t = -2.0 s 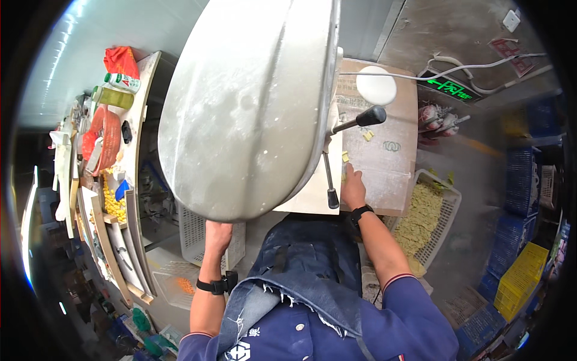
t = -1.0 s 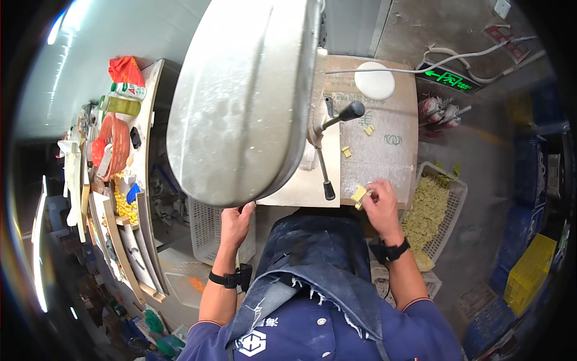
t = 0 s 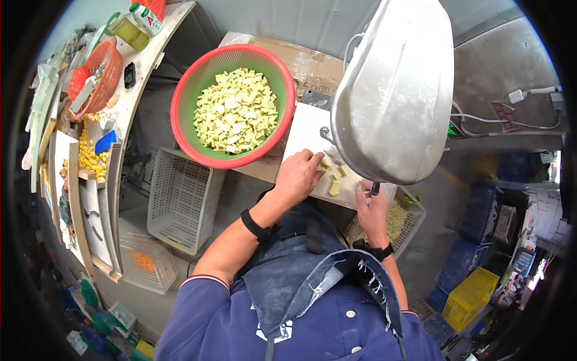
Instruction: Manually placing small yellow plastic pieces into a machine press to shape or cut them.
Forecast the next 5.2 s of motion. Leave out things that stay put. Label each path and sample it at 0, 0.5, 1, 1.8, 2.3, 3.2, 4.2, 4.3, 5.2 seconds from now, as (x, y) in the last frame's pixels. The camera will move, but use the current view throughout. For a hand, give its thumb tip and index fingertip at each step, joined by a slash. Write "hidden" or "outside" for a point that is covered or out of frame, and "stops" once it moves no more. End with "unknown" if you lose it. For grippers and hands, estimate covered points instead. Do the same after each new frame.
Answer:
small yellow plastic piece: hidden hidden hidden hidden hidden hidden (263, 141) (271, 150) (300, 195)
left hand: (321, 171)/(320, 158) (311, 173)/(309, 167) (286, 144)/(284, 135) (286, 141)/(282, 141) (257, 124)/(252, 116) (248, 120)/(243, 119) (259, 145)/(267, 135) (269, 151)/(274, 148) (297, 197)/(300, 187)
right hand: (359, 190)/(362, 183) (358, 208)/(359, 203) (362, 217)/(362, 212) (318, 257)/(315, 259) (292, 257)/(291, 270) (290, 253)/(295, 259) (317, 250)/(318, 251) (329, 249)/(329, 250) (308, 217)/(319, 197)

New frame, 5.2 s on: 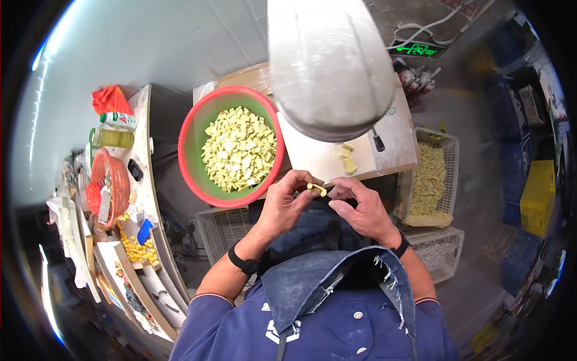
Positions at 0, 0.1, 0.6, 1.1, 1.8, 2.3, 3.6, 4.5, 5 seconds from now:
drill press feed handle with black grips: (377, 139) (377, 139) (377, 139) (377, 139) (377, 139) (383, 137) (333, 134) (384, 137) (378, 142)
small yellow plastic piece: (316, 189) (316, 189) (316, 180) (320, 182) (320, 132) (327, 126) hidden (325, 130) hidden
left hand: (316, 192)/(313, 182) (314, 192)/(312, 182) (311, 190)/(309, 171) (309, 187)/(310, 175) (317, 139)/(314, 133) (320, 133)/(320, 128) unknown
right hand: (333, 204)/(334, 182) (321, 202)/(322, 181) (323, 186)/(321, 175) (326, 173)/(320, 179) (443, 111)/(437, 104) (450, 77)/(436, 65) (427, 110)/(426, 89) (458, 83)/(444, 68) (362, 144)/(366, 139)

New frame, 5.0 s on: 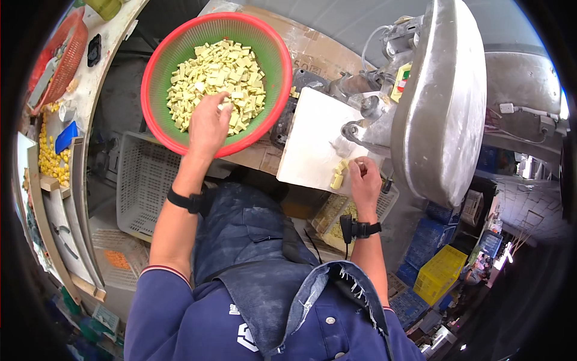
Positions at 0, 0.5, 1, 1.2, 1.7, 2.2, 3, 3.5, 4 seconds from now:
drill press feed handle with black grips: (388, 184) (388, 184) (388, 184) (388, 184) (388, 184) (392, 180) (389, 179) (383, 180) (378, 169)
small yellow plastic piece: hidden hidden (332, 182) (323, 158) (322, 133) (337, 133) stops
left hand: (228, 105)/(222, 93) (289, 160)/(290, 153) (329, 193)/(340, 175) (321, 170)/(322, 160) (314, 141)/(313, 135) (327, 133)/(327, 130) stops
right hand: (351, 164)/(356, 161) (348, 164)/(351, 161) (335, 186)/(331, 181) (341, 187)/(336, 184) (440, 188)/(441, 180) (467, 172)/(463, 154) (466, 163)/(458, 139) (465, 175)/(457, 146) (447, 184)/(452, 163)

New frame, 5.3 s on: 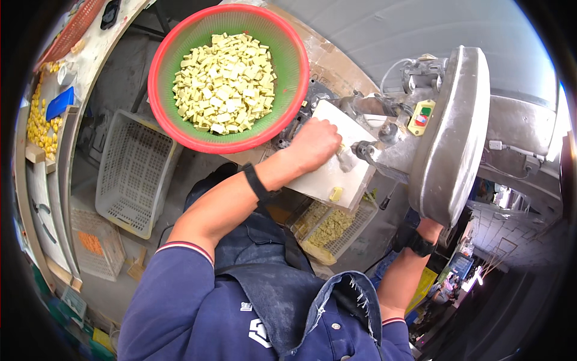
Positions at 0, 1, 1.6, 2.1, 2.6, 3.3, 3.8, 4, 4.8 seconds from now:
drill press feed handle with black grips: (389, 199) (388, 197) (388, 197) (388, 197) (389, 197) (389, 196) (382, 185) (380, 182) hidden
small yellow plastic piece: (335, 194) (336, 194) (326, 189) (339, 146) stops
left hand: (327, 142)/(327, 140) (310, 202)/(315, 188) (314, 191)/(320, 180) (329, 146)/(327, 144) (333, 142)/(330, 143) stops
right hand: (440, 200)/(443, 183) (332, 196)/(331, 195) (330, 197)/(326, 196) (433, 203)/(429, 192) (457, 186)/(456, 170) (454, 192)/(450, 170) (441, 199)/(448, 185) (436, 206)/(443, 193) (417, 214)/(414, 205)

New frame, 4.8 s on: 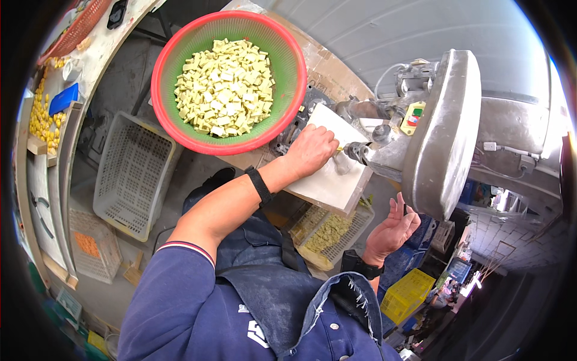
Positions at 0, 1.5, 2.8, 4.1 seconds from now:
left hand: (329, 148)/(329, 147) (386, 318)/(395, 317) (170, 210)/(169, 206) (180, 222)/(176, 219)
right hand: (412, 215)/(408, 207) (442, 170)/(431, 165) (300, 183)/(307, 172) (317, 162)/(323, 161)

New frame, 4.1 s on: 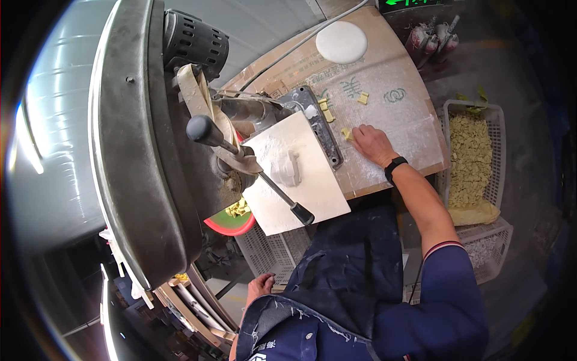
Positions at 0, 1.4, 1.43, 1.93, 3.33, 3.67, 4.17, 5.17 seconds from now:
drill press feed handle with black grips: (248, 162) (248, 162) (248, 162) (248, 162) (248, 162) (248, 162) (248, 162) (296, 204)
handful of small yellow plastic pieces: (347, 134) (369, 163) (369, 170) (320, 216) (304, 206) stops
small yellow plastic piece: hidden hidden hidden hidden (274, 229) (282, 224) (284, 188) (280, 159)
left hand: (271, 278)/(272, 276) (275, 272)/(276, 268) (274, 269)/(275, 265) (293, 237)/(295, 225) (268, 225)/(279, 228) (281, 234)/(281, 222) (282, 195)/(278, 194) (277, 167)/(280, 165)
right hand: (355, 142)/(358, 136) (366, 154)/(366, 154) (368, 159)/(368, 160) (324, 188)/(323, 188) (298, 239)/(298, 218) (285, 235)/(287, 228) (383, 206)/(377, 199) (340, 36)/(323, 6)

